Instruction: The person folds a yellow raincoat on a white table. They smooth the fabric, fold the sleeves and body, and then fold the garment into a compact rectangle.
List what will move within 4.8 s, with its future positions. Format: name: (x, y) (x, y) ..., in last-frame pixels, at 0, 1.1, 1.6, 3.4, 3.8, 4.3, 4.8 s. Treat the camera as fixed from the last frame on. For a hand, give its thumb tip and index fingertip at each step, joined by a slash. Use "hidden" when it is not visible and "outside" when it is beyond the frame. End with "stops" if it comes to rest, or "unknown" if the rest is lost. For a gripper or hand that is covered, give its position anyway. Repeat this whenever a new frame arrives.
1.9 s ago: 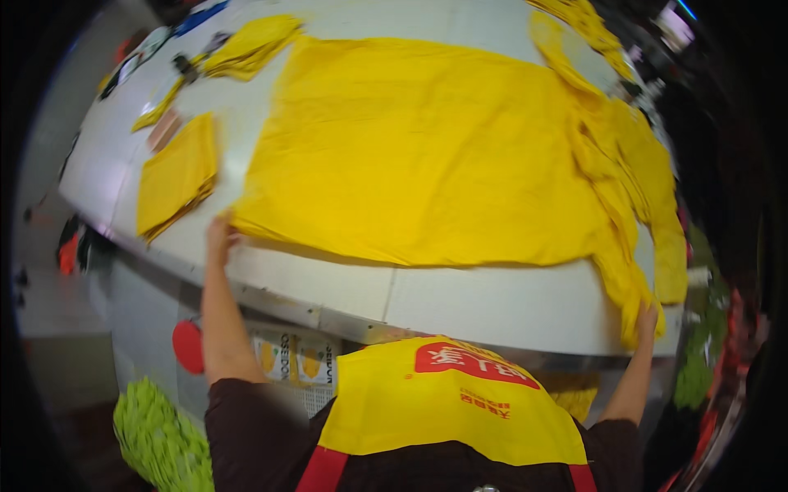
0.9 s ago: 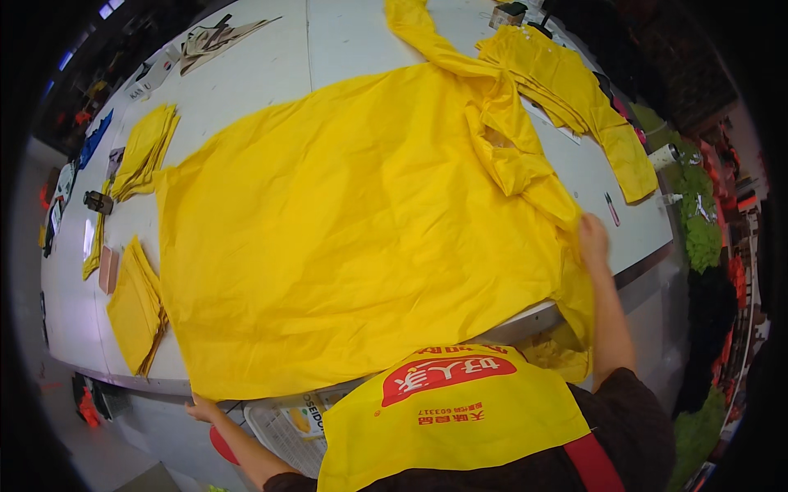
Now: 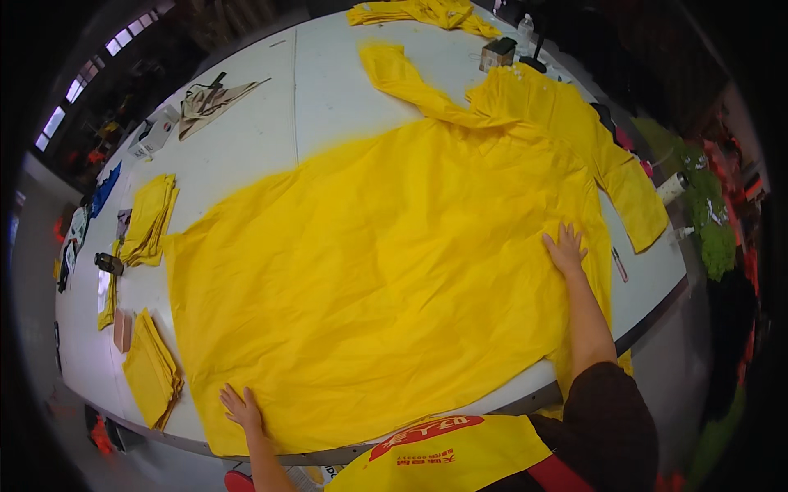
yellow raincoat: (388, 283) (416, 296) (387, 320) (404, 325) (389, 325) (414, 318) (427, 300)
left hand: (246, 389)/(224, 385) (538, 374)/(545, 341) (421, 421)/(414, 393) (294, 410)/(300, 421) (289, 399)/(291, 396) (284, 408)/(298, 389) (296, 420)/(288, 418)
right hand: (545, 237)/(566, 221) (618, 372)/(612, 358) (515, 360)/(514, 352) (536, 297)/(543, 268) (512, 343)/(520, 306) (512, 344)/(519, 306) (519, 391)/(515, 355)

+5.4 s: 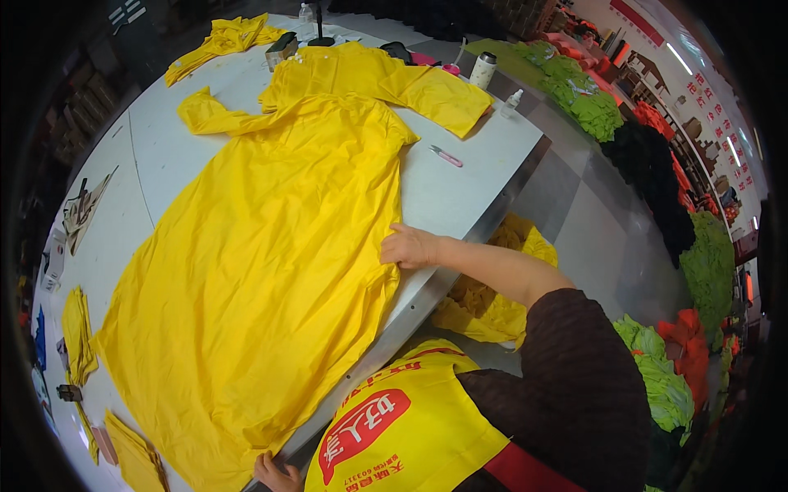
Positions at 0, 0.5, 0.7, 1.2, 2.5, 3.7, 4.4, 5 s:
yellow raincoat: (259, 277) (264, 258) (269, 263) (261, 313) (277, 276) (246, 286) (237, 269) (233, 266)
pink thread snips: (447, 156) (447, 156) (447, 156) (447, 156) (462, 147) (456, 150) stops
left hand: (284, 465)/(264, 452) (259, 457)/(250, 454) (242, 478)/(233, 476) outside (243, 357)/(221, 347) (321, 312)/(302, 290) (196, 228)/(219, 215) (211, 208)/(197, 197)
right hand: (397, 261)/(386, 262) (377, 245)/(376, 242) (394, 258)/(391, 256) (409, 235)/(408, 234) (461, 148)/(466, 138) (240, 149)/(231, 141) (271, 165)/(260, 176) (270, 170)/(262, 181)

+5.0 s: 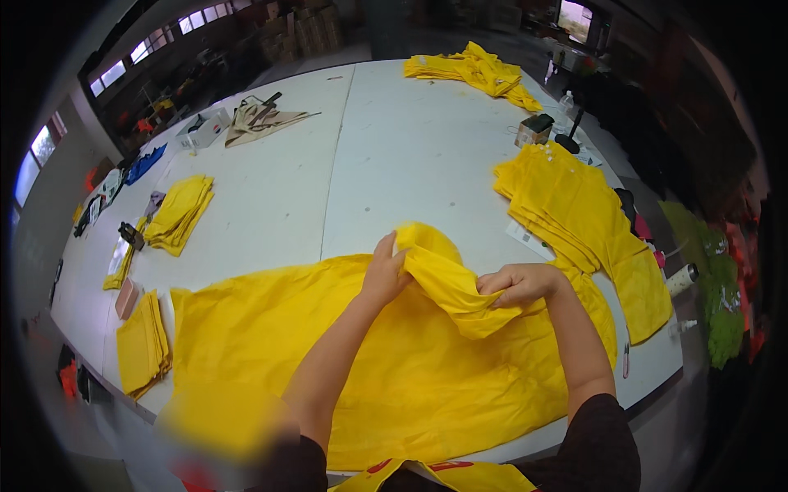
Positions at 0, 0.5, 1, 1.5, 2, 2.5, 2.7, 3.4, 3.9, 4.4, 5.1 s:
yellow raincoat: (394, 344) (388, 352) (383, 365) (384, 359) (361, 361) (339, 358) (340, 359) (331, 361) (306, 394) (305, 414) (280, 414)
left hand: (405, 262)/(400, 241) (283, 268)/(272, 267) (277, 396)/(272, 392) (236, 338)/(233, 336) (247, 337)/(250, 337) (291, 336)/(274, 316) (299, 333)/(285, 317) (242, 285)/(244, 269) (197, 380)/(199, 369) (219, 434)/(217, 422) (173, 421)/(165, 408)
right hand: (496, 301)/(482, 303) (502, 271)/(500, 239) (555, 304)/(550, 284) (566, 285)/(558, 269) (469, 264)/(471, 250) (449, 294)/(445, 266) (456, 297)/(457, 269) (464, 259)/(468, 244) (535, 357)/(514, 342) (488, 425)/(476, 403) (505, 409)/(493, 390)

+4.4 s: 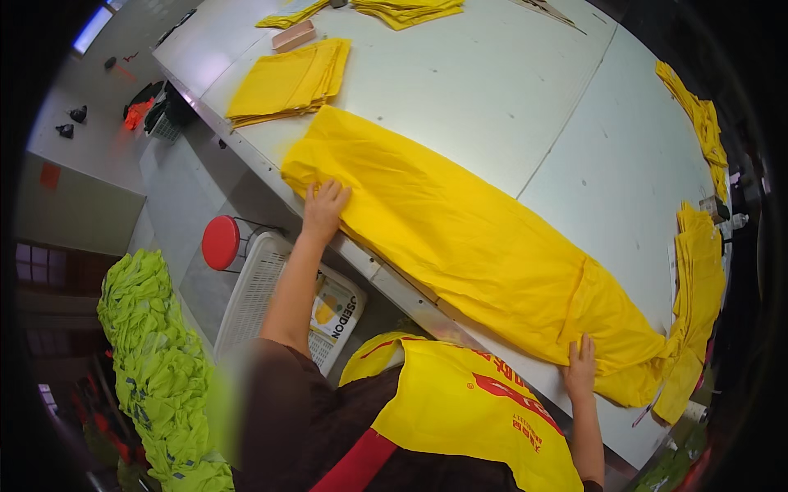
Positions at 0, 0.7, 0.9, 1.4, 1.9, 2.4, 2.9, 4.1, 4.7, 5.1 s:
yellow raincoat: (462, 240) (438, 223) (447, 220) (445, 226) (446, 221) (490, 251) (510, 262) (516, 258) (525, 275) (519, 269)
left hand: (337, 202)/(346, 189) (285, 162)/(284, 145) (286, 176)/(291, 170) (330, 143)/(324, 138) (320, 157)/(327, 145) (427, 209)/(422, 188) (443, 236)/(433, 203) unknown
right hand: (565, 366)/(576, 341) (580, 364)/(588, 342) (579, 367)/(588, 344) (432, 179)/(432, 176) (339, 183)/(363, 184) (370, 281)/(371, 281) (362, 199)/(362, 195) (607, 278)/(619, 273) (578, 354)/(590, 340) (585, 329)/(585, 324)

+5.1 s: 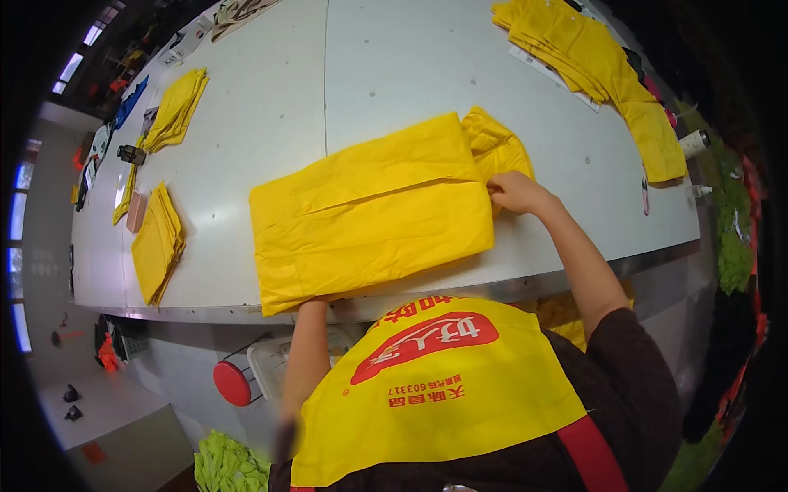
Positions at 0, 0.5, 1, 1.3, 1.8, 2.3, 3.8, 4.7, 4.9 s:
yellow raincoat: (382, 209) (384, 206) (399, 200) (394, 207) (389, 210) (399, 218) (451, 182) (425, 181) (406, 201)
right hand: (489, 194)/(489, 188) (462, 167)/(458, 168) (489, 149)/(495, 146) (487, 149)/(495, 140) (459, 150)/(465, 116) (439, 201)/(444, 158) (435, 191)/(418, 186) (489, 184)/(489, 175) (461, 216)/(447, 213)

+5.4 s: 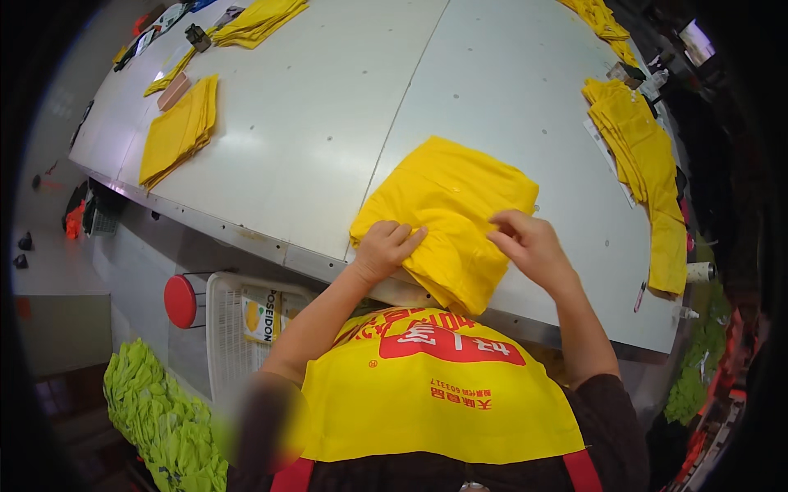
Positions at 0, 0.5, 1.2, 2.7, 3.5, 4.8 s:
yellow raincoat: (449, 221) (445, 223) (434, 219) (499, 251) (427, 254) (457, 249)
yellow zippered pouch: (179, 132) (179, 132) (179, 132) (339, 171) (371, 163) (460, 127)
left hand: (409, 245)/(423, 231) (400, 258)/(414, 245) (429, 237)/(433, 231) (388, 239)/(386, 222) (368, 203)/(370, 205) (398, 256)/(404, 226)
right hand: (486, 245)/(488, 236) (472, 181)/(492, 168) (436, 224)/(440, 204) (507, 258)/(504, 229) (448, 264)/(434, 229) (467, 188)/(461, 167)

